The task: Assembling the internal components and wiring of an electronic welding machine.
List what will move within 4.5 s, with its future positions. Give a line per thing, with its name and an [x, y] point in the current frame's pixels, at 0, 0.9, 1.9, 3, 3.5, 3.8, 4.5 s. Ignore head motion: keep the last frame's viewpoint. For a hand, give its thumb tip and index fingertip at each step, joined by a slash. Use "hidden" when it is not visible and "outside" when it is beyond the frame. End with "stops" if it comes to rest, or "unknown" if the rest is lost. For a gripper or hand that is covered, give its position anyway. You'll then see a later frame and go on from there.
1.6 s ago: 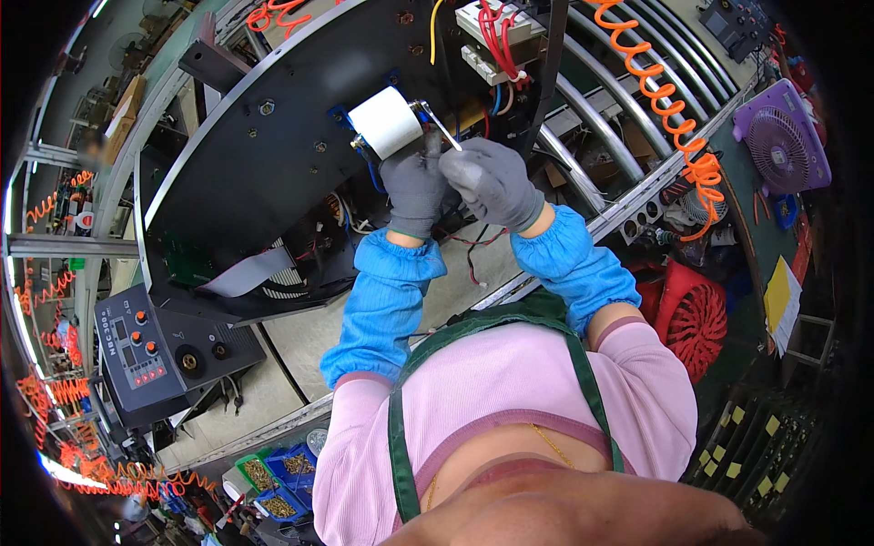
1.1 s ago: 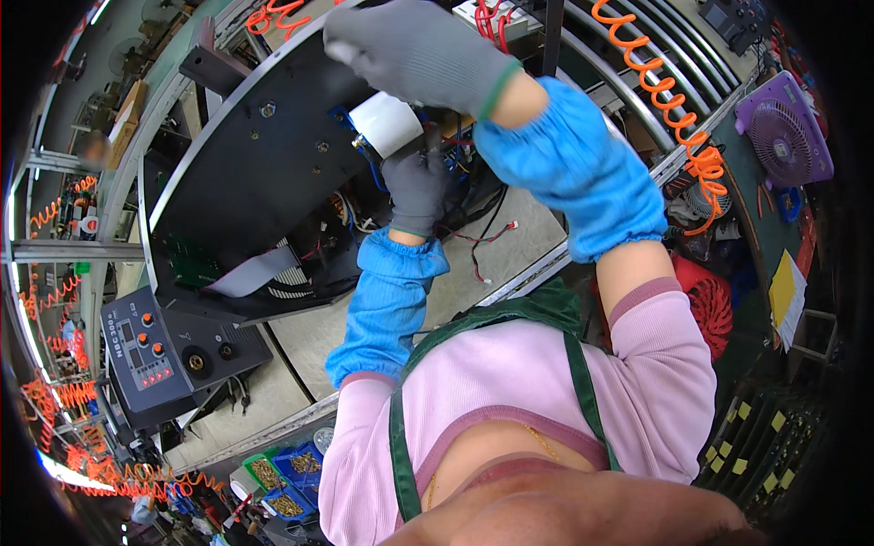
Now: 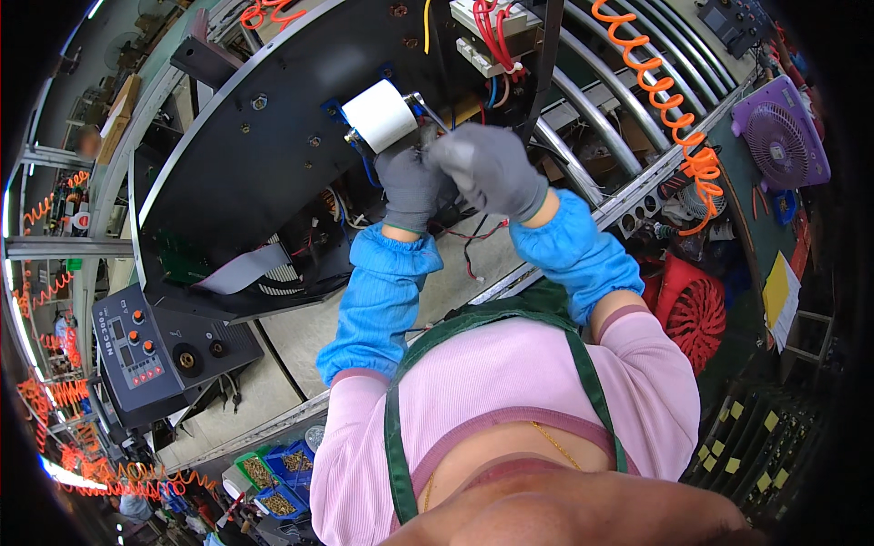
small silver wrench: [433, 116] [456, 111] [437, 124] [439, 115] stops
right hand: [440, 169]/[429, 152] [468, 145]/[463, 127] [453, 180]/[438, 165] [453, 170]/[442, 156] [451, 166]/[440, 151] [387, 69]/[376, 49] [447, 156]/[446, 134]

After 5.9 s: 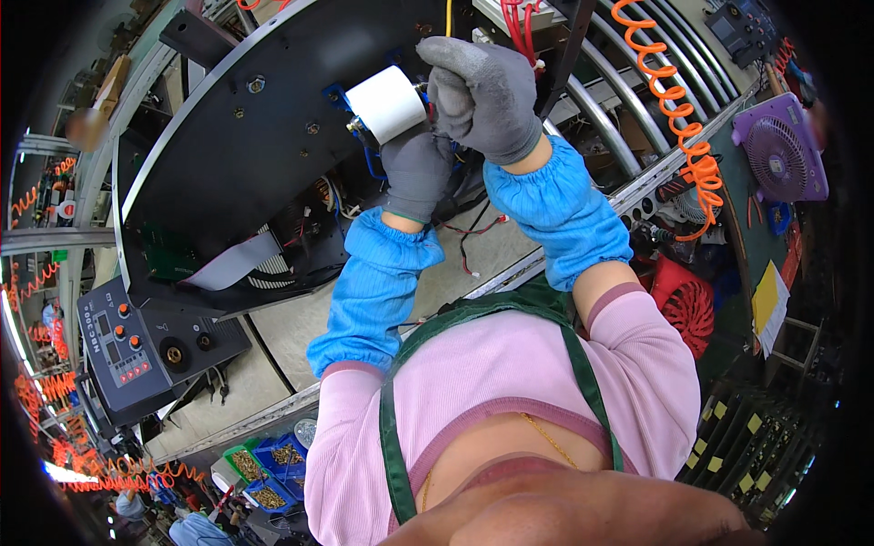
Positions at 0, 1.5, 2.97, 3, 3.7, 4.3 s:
small silver wrench: hidden [437, 264] [365, 426] [362, 424] [359, 482] hidden
left hand: [448, 120]/[434, 110] [471, 290]/[463, 261] [383, 430]/[370, 425] [377, 429]/[364, 423] [381, 482]/[367, 482] outside
right hand: [424, 79]/[419, 49] [445, 260]/[438, 258] [456, 320]/[457, 315] [452, 326]/[453, 321] [381, 408]/[382, 402] [308, 542]/[282, 535]

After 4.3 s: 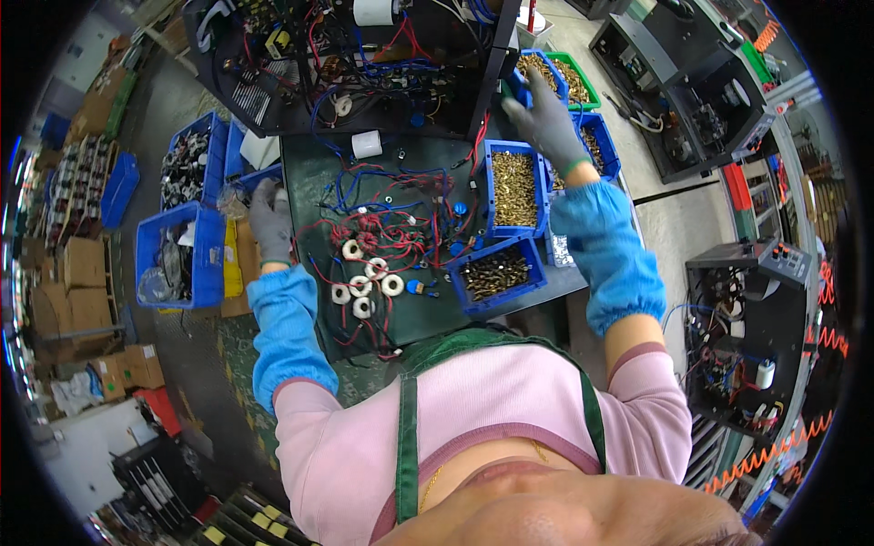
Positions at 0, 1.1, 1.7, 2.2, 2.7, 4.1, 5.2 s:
black welder chassis with dense wiring and circuit boards: [358, 57] [340, 63] [345, 69] [340, 72] [333, 72] [355, 61] [339, 68]
looped blue wire: [318, 120] [318, 120] [318, 120] [318, 120] [318, 120] [342, 117] [343, 143]
left hand: [283, 193]/[271, 181] [238, 117]/[228, 115] [243, 125]/[235, 126] [238, 126]/[230, 128] [234, 128]/[223, 132] [341, 139]/[344, 135] [341, 168]/[342, 164]
right hand: [504, 102]/[526, 72] [490, 76]/[516, 67] [489, 75]/[521, 58] [486, 72]/[522, 54] [483, 72]/[520, 46] [504, 42]/[530, 22] [529, 227]/[531, 215]

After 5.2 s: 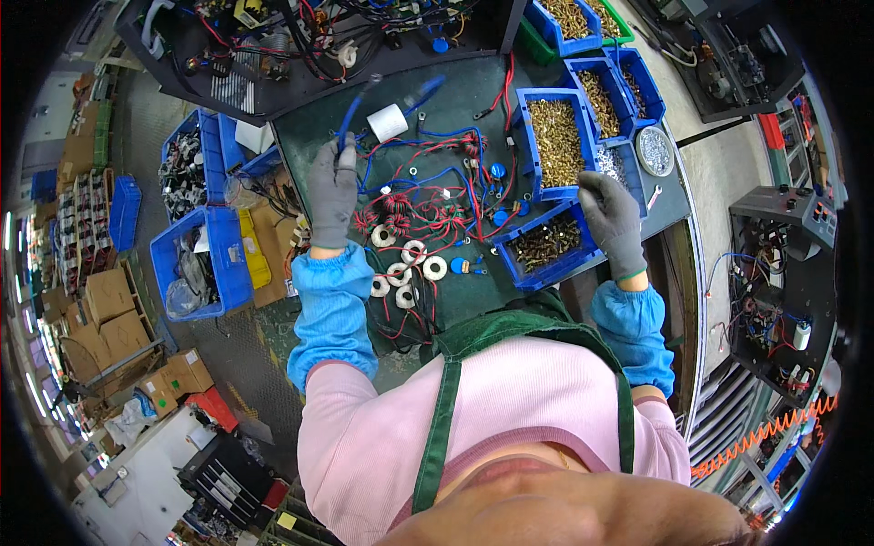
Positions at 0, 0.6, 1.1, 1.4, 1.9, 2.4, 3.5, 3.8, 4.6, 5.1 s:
white cylindrical capacitor: [386, 123] [386, 123] [386, 123] [386, 123] [345, 138] [332, 166] stops
looped blue wire: [348, 117] [307, 109] [264, 136] [359, 86] [359, 86] hidden hidden hidden hidden hidden
left hand: [352, 147]/[352, 141] [334, 134]/[338, 129] [285, 150]/[275, 151] [313, 134]/[284, 119] [358, 148]/[334, 121] [350, 104]/[329, 90] [308, 64]/[304, 65] [316, 66]/[305, 68] outside [378, 11]/[369, 1]
right hand: [584, 192]/[584, 177] [577, 207]/[577, 195] [573, 216]/[573, 202] [574, 220]/[573, 206] [570, 231]/[568, 217] [564, 235]/[563, 223] [578, 255]/[576, 246] [577, 261]/[574, 252] [573, 268]/[571, 257] [571, 268]/[568, 257]

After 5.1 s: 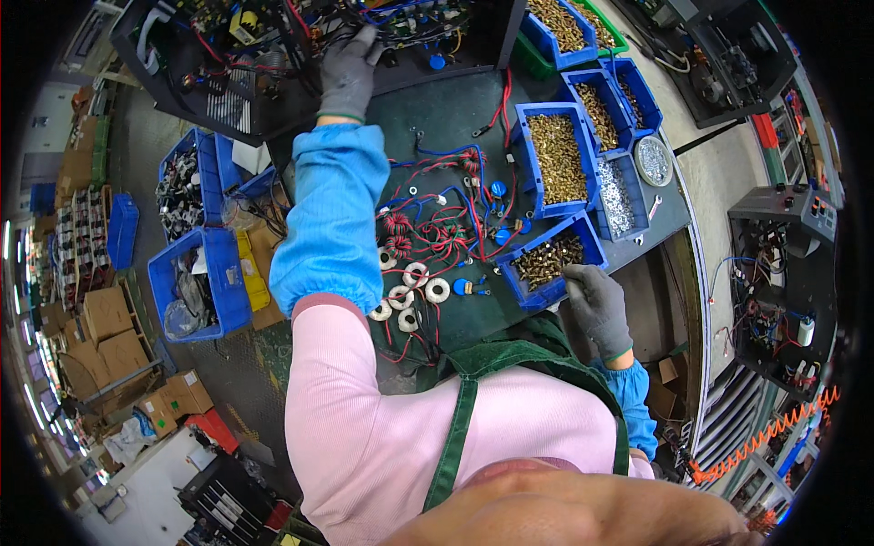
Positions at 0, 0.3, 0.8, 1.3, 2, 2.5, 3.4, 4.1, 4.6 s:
left hand: [365, 31]/[356, 21] [281, 32]/[295, 20] [351, 47]/[349, 45] [397, 33]/[366, 15] [361, 43]/[324, 44] [321, 36]/[330, 31] [363, 26]/[338, 38] [354, 26]/[349, 30] [380, 57]/[321, 44]

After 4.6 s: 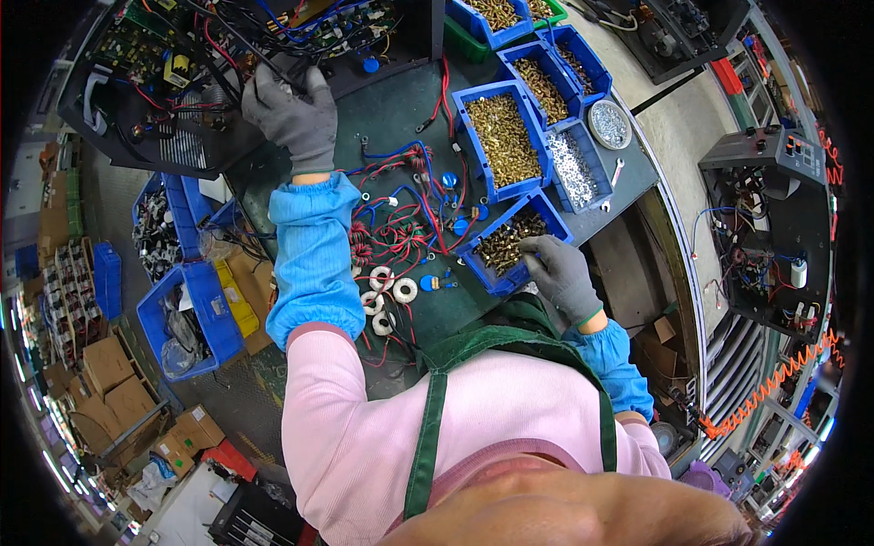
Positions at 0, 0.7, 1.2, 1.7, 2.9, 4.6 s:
left hand: [314, 71]/[256, 69] [341, 66]/[337, 42] [376, 86]/[367, 60] [361, 86]/[350, 58] [486, 98]/[478, 76] [608, 260]/[605, 248]
right hand: [531, 259]/[526, 247] [530, 260]/[526, 248] [519, 259]/[515, 243] [504, 252]/[503, 242] [719, 285]/[722, 281] [730, 284]/[730, 278]

